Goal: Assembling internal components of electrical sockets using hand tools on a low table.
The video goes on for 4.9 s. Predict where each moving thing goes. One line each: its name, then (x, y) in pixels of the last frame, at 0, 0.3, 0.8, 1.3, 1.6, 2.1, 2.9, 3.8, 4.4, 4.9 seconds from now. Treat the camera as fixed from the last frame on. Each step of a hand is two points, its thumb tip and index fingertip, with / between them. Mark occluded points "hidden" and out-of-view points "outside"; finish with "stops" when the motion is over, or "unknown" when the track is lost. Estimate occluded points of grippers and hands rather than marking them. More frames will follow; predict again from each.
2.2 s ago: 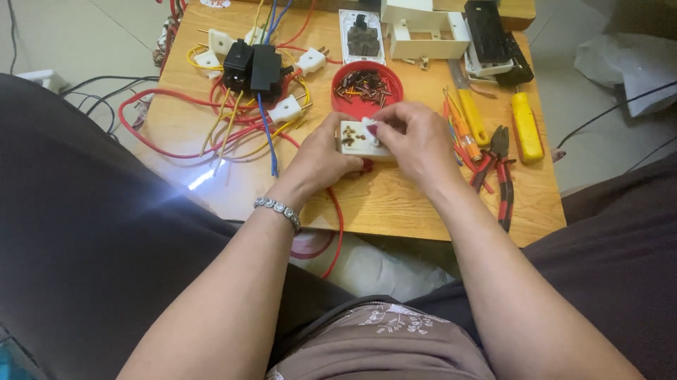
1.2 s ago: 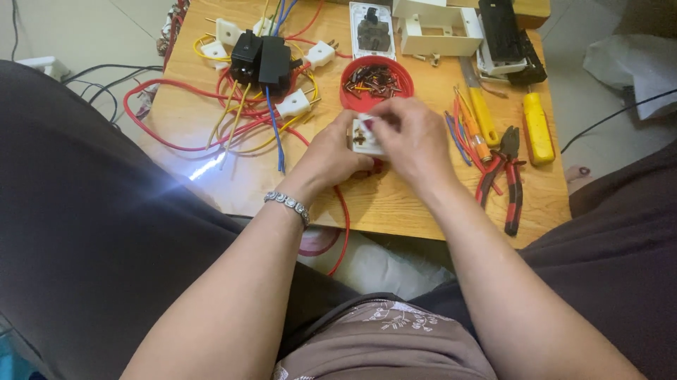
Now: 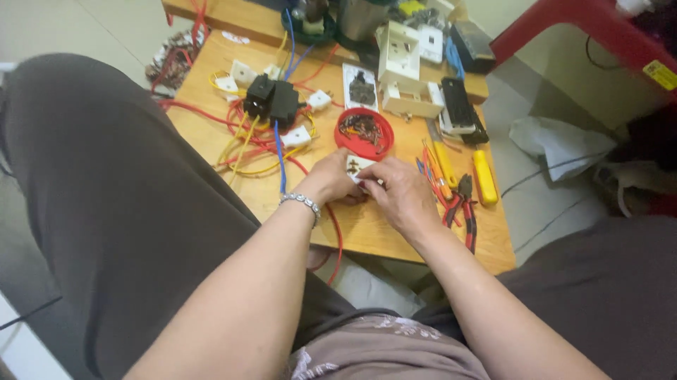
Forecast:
white multi-outlet socket block: (362, 169) (361, 175) (366, 177) (368, 176) (371, 174) (371, 177) (379, 180) stops
small white cleaning wad: (358, 179) (355, 184) (364, 182) (371, 183) (377, 184) (378, 188) (406, 175) (395, 178) (431, 169) (407, 179)
right hand: (367, 186)/(362, 182) (365, 191)/(359, 187) (370, 187)/(365, 183) (377, 189)/(374, 186) (384, 191)/(380, 184) (384, 193)/(381, 188) (413, 177)/(410, 172) (396, 182)/(393, 176) (435, 179)/(433, 169) (412, 185)/(411, 179)

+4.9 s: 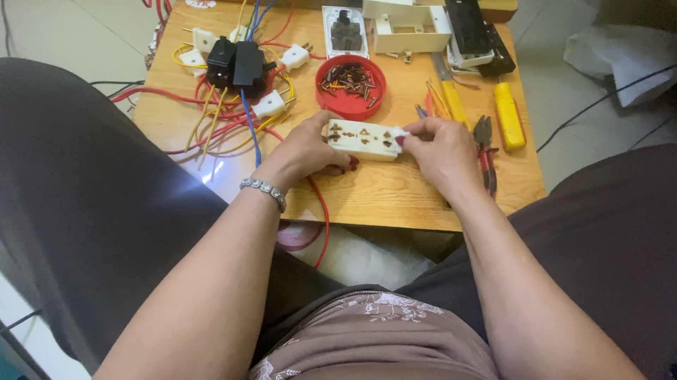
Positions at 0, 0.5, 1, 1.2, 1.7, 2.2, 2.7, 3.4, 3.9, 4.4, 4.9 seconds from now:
white multi-outlet socket block: (363, 139) (362, 140) (358, 135) (358, 137) (364, 152) (373, 157) (367, 164) (376, 154) (371, 142) (361, 145) (358, 144)
small white cleaning wad: (399, 136) (398, 140) (359, 150) (369, 149) (372, 136) (384, 138) (366, 148) (389, 135) (394, 129) (366, 127) (357, 145)
left hand: (348, 164)/(347, 127) (348, 167)/(345, 128) (350, 166)/(346, 127) (346, 165)/(343, 127) (358, 178)/(354, 135) (372, 181)/(356, 138) (378, 183)/(362, 147) (371, 180)/(359, 136) (363, 164)/(348, 122) (360, 166)/(347, 128) (359, 168)/(344, 131)
right hand: (405, 143)/(405, 136) (404, 147)/(401, 138) (364, 156)/(363, 147) (373, 157)/(371, 148) (379, 144)/(377, 134) (385, 146)/(390, 137) (372, 156)/(373, 147) (398, 140)/(393, 135) (395, 136)/(396, 126) (370, 135)/(369, 127) (362, 152)/(358, 144)

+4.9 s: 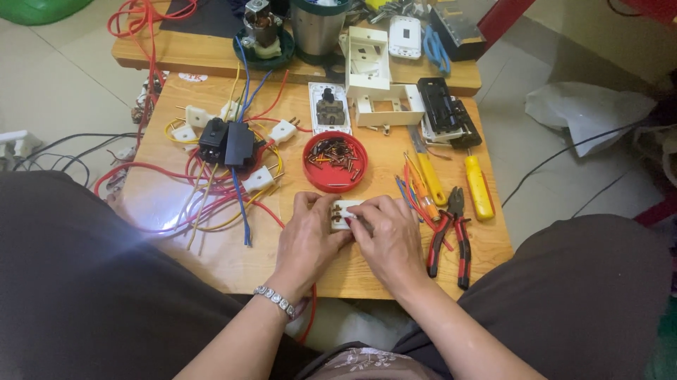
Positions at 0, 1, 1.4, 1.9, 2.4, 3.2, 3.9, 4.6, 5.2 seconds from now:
white multi-outlet socket block: (349, 213) (351, 218) (353, 216) (355, 212) (361, 214) (359, 209) stops
small white cleaning wad: (348, 214) (350, 223) (352, 220) (354, 215) (379, 204) (356, 218) (374, 195) (382, 221) (385, 222)
right hand: (352, 222)/(349, 213) (354, 230)/(351, 221) (356, 227)/(354, 219) (357, 223)/(355, 214) (383, 209)/(382, 204) (361, 223)/(359, 217) (380, 198)/(381, 194) (387, 225)/(382, 217) (390, 226)/(389, 219)

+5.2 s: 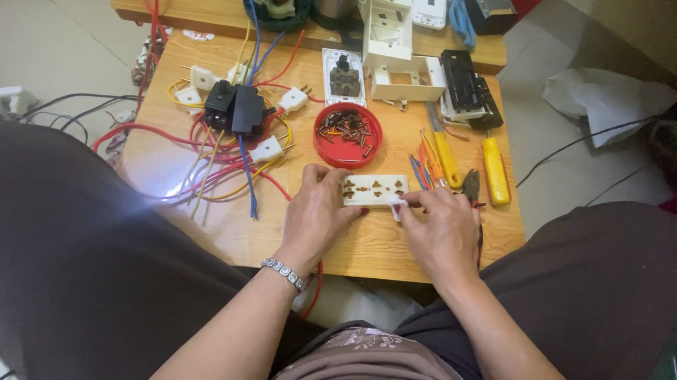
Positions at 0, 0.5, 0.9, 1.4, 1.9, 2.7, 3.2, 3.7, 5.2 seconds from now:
small white cleaning wad: (397, 207) (371, 202) (356, 204) (366, 203) (377, 169) (428, 163) (398, 168) (400, 175) (417, 184)
left hand: (361, 215)/(347, 176) (357, 212)/(347, 173) (357, 211)/(352, 176) (355, 214)/(352, 175) (352, 215)/(351, 177) (353, 220)/(348, 173) (376, 216)/(366, 177) (371, 215)/(365, 178) (362, 220)/(354, 179)
right hand: (402, 212)/(402, 205) (377, 211)/(374, 202) (364, 213)/(360, 206) (373, 210)/(371, 202) (384, 177)/(384, 169) (435, 166)/(437, 161) (403, 172)/(401, 165) (404, 181)/(405, 176) (417, 192)/(417, 180)

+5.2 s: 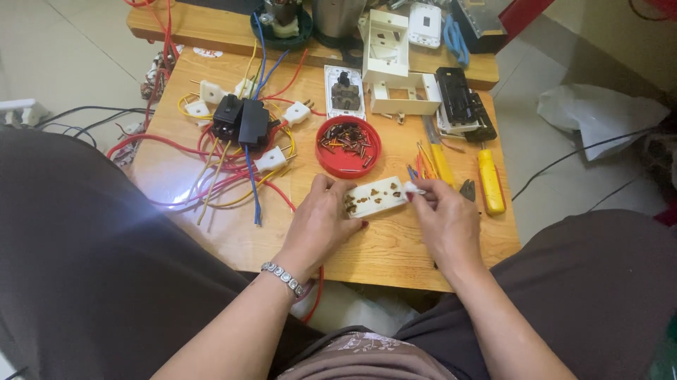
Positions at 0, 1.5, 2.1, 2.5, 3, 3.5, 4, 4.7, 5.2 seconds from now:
white multi-outlet socket block: (374, 198) (373, 187) (299, 136) (300, 130) stops
small white cleaning wad: (413, 190) (423, 186) (419, 183) (422, 173) (448, 157) (484, 155) hidden hidden hidden
black socket base with metal contacts: (483, 120) (483, 120) (483, 120) (483, 120) (483, 120) (483, 120) (484, 122) (499, 127) (431, 182)
left hand: (360, 225)/(352, 185) (358, 217)/(352, 174) (313, 168)/(277, 143) (316, 159)/(282, 128) (306, 158)/(283, 129) (307, 158)/(285, 128) (364, 187)/(367, 155) (356, 187)/(361, 161) (375, 207)/(372, 181)
right hand: (413, 198)/(413, 187) (423, 195)/(427, 188) (421, 191)/(426, 186) (421, 178)/(434, 164) (445, 162)/(448, 156) (499, 153)/(488, 144) (502, 144)/(502, 146) (531, 141)/(522, 150) (472, 185)/(469, 202)

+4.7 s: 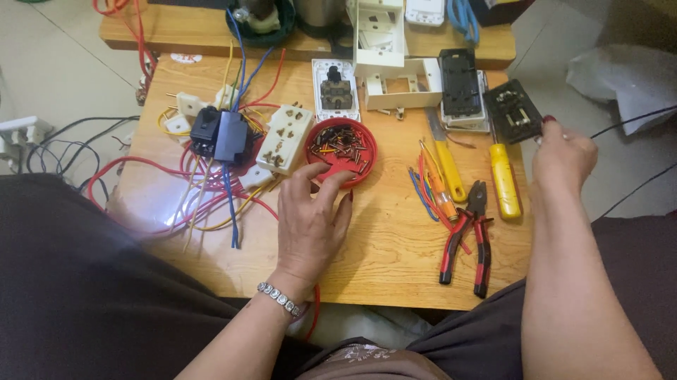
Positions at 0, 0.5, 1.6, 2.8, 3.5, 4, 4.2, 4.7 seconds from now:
small white cleaning wad: hidden hidden (405, 191) (372, 217) (371, 214) (376, 212) stops
black socket base with metal contacts: (513, 112) (430, 187) (363, 212) (361, 210) (366, 212) (378, 207) stops
left hand: (345, 198)/(346, 171) (364, 220)/(361, 191) (364, 244)/(347, 200) (365, 242)/(346, 199) (362, 240)/(344, 198) (364, 237)/(349, 196) stops
right hand: (553, 125)/(542, 135) (479, 185)/(477, 202) (410, 200)/(409, 186) (369, 222)/(379, 222) stops

